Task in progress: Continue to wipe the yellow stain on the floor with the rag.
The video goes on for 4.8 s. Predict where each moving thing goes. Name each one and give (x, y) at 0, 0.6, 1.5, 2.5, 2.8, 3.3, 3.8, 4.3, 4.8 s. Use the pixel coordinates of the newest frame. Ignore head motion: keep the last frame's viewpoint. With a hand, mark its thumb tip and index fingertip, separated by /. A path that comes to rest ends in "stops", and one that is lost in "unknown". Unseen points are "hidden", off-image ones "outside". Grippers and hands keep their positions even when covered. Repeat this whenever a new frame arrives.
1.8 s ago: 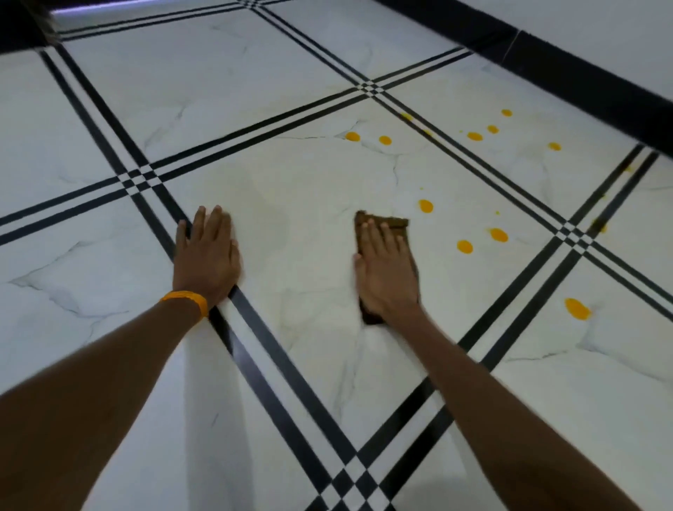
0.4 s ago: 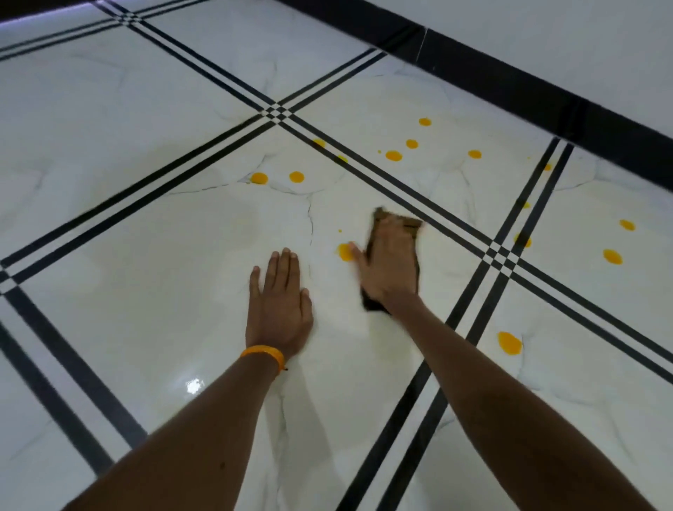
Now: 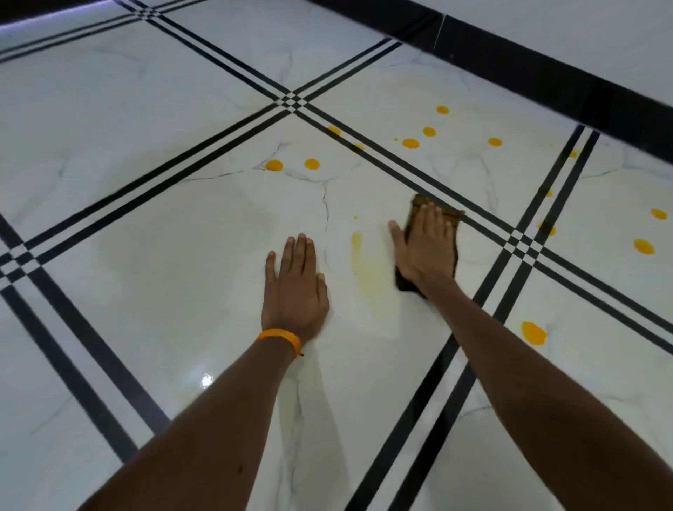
brown and black plaid rag: (429, 245) (389, 259) (339, 270) (559, 370) (542, 282) (509, 262) (488, 273) (505, 253) (429, 231)
left hand: (316, 275)/(306, 242) (275, 255)/(261, 224) (277, 255)/(263, 225) (427, 263)/(415, 230) (430, 261)/(416, 228) (427, 258)/(415, 226) (424, 260)/(416, 228) (370, 222)/(361, 208) (271, 226)/(256, 196)
right hand: (397, 220)/(431, 208) (367, 245)/(381, 221) (318, 256)/(330, 228) (536, 350)/(541, 313) (531, 260)/(547, 247) (491, 243)/(510, 225) (471, 249)/(484, 228) (486, 233)/(499, 216) (408, 215)/(423, 199)

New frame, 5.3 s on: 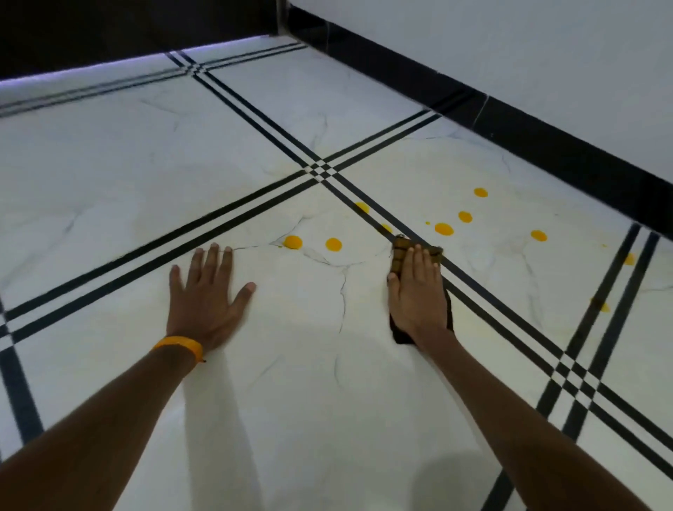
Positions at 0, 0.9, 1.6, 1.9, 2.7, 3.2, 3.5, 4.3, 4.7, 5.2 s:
brown and black plaid rag: (420, 291) (346, 254) (361, 231) (318, 281) (344, 246) (404, 300) (479, 318) (503, 224) (457, 258) (454, 274)
left hand: (248, 285)/(225, 249) (247, 282)/(226, 250) (246, 282)/(225, 249) (246, 282)/(225, 250) (247, 283)/(226, 249) (249, 285)/(228, 251) (290, 283)/(277, 265) (372, 247)/(362, 221) stops
right hand: (397, 274)/(414, 254) (323, 245)/(328, 222) (340, 215)/(363, 199) (293, 276)/(296, 246) (317, 232)/(336, 213) (378, 289)/(389, 262) (458, 296)/(483, 283) (491, 205)/(514, 204) (442, 245)/(446, 224) (438, 260)/(443, 237)

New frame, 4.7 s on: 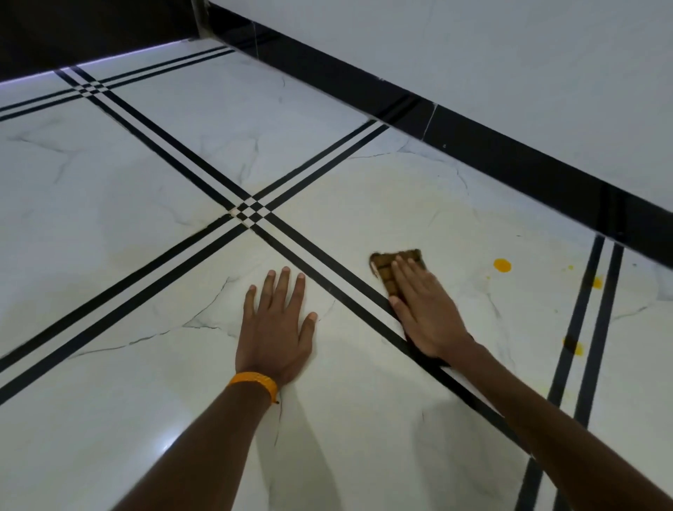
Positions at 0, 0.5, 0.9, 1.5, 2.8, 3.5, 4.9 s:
brown and black plaid rag: (414, 308) (413, 330) (415, 352) (602, 429) (607, 474) outside (656, 391)
left hand: (310, 313)/(297, 277) (310, 313)/(298, 276) (310, 315)/(298, 277) (409, 352)/(394, 311) (452, 348)/(440, 310) (556, 365)/(538, 318) (487, 300)/(463, 260)
right hand: (396, 296)/(400, 266) (392, 317)/(397, 284) (390, 341)/(394, 303) (577, 398)/(596, 371) (585, 452)/(587, 402) outside (634, 358)/(658, 343)

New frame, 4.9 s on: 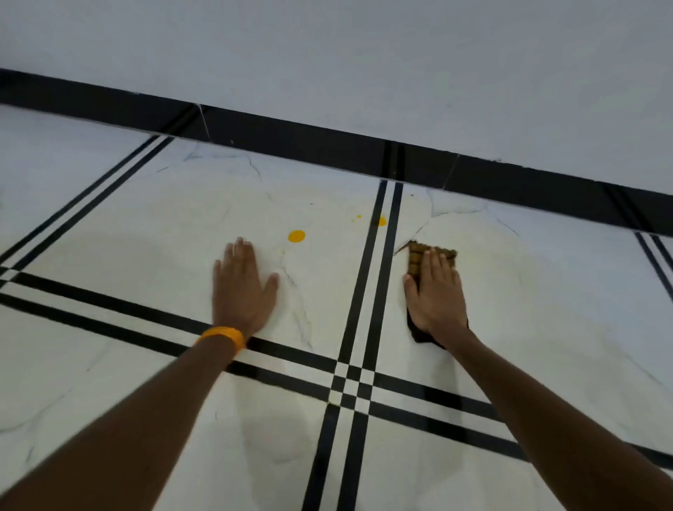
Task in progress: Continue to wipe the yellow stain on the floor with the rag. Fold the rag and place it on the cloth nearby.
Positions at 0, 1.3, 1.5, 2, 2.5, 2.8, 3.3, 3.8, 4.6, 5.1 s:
brown and black plaid rag: (434, 293) (354, 241) (293, 226) (298, 249) (290, 268) (380, 247) (352, 295) (259, 363) (204, 359) (197, 324)
left hand: (273, 275)/(247, 246) (250, 268)/(222, 240) (250, 268)/(224, 240) (250, 268)/(223, 241) (249, 270)/(222, 242) (249, 269)/(222, 242) (236, 303)/(216, 274) (176, 344)/(181, 326) (186, 339)/(203, 336) (114, 312)/(131, 271)
right hand: (409, 274)/(429, 253) (333, 228)/(346, 209) (275, 213)/(286, 193) (274, 239)/(283, 215) (262, 260)/(267, 234) (356, 232)/(375, 217) (321, 281)/(336, 254) (265, 350)/(257, 343) (198, 337)/(207, 326) (191, 284)/(184, 254)

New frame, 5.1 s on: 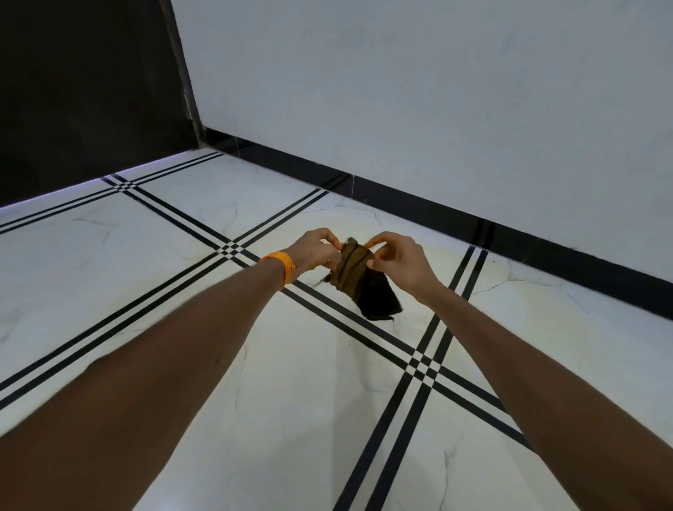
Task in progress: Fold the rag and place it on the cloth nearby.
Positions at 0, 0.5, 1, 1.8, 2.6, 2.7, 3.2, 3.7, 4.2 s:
brown and black plaid rag: (364, 280) (348, 279) (378, 293) (360, 291) (366, 256) (374, 251) (381, 243) (376, 231) (383, 240)
left hand: (336, 263)/(343, 249) (359, 238)/(353, 238) (351, 276)/(354, 271) (339, 240)/(340, 238) (325, 219)/(343, 203) (328, 218)/(337, 205) (347, 207)/(346, 204) (320, 190)/(335, 189) (320, 192)/(341, 197)
right hand: (368, 260)/(368, 247) (379, 269)/(380, 261) (408, 206)/(406, 215) (387, 267)/(380, 262) (411, 233)/(410, 218) (413, 225)/(414, 208) (424, 204)/(410, 209) (436, 210)/(429, 195) (439, 187)/(403, 208)

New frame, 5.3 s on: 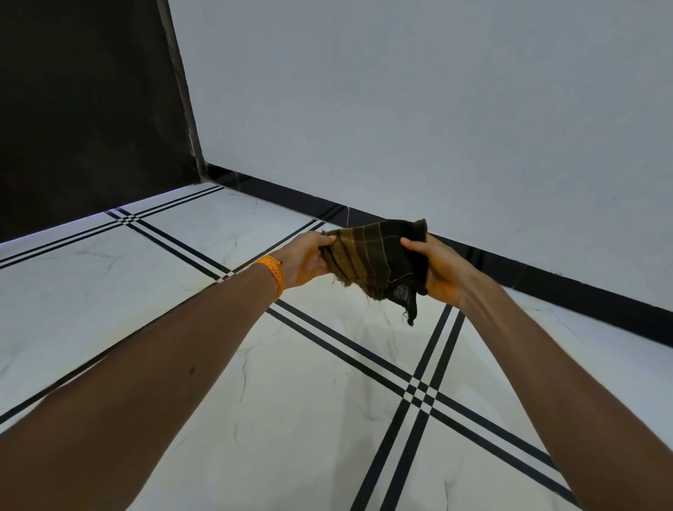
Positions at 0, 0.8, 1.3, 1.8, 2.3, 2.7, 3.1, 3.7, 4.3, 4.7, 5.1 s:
brown and black plaid rag: (380, 261) (371, 266) (368, 268) (389, 283) (382, 281) (382, 268) (476, 159) hidden hidden hidden hidden
left hand: (335, 241)/(339, 242) (338, 256)/(337, 238) (333, 239)/(333, 252) (388, 295)/(395, 274) (383, 276)/(389, 262) (381, 266)/(380, 249) (449, 128)/(441, 134) unknown
right hand: (400, 245)/(394, 237) (405, 278)/(403, 247) (404, 249)/(404, 251) (379, 263)/(366, 243) (397, 255)/(391, 274) (383, 262)/(384, 261) (476, 135)/(472, 129) unknown

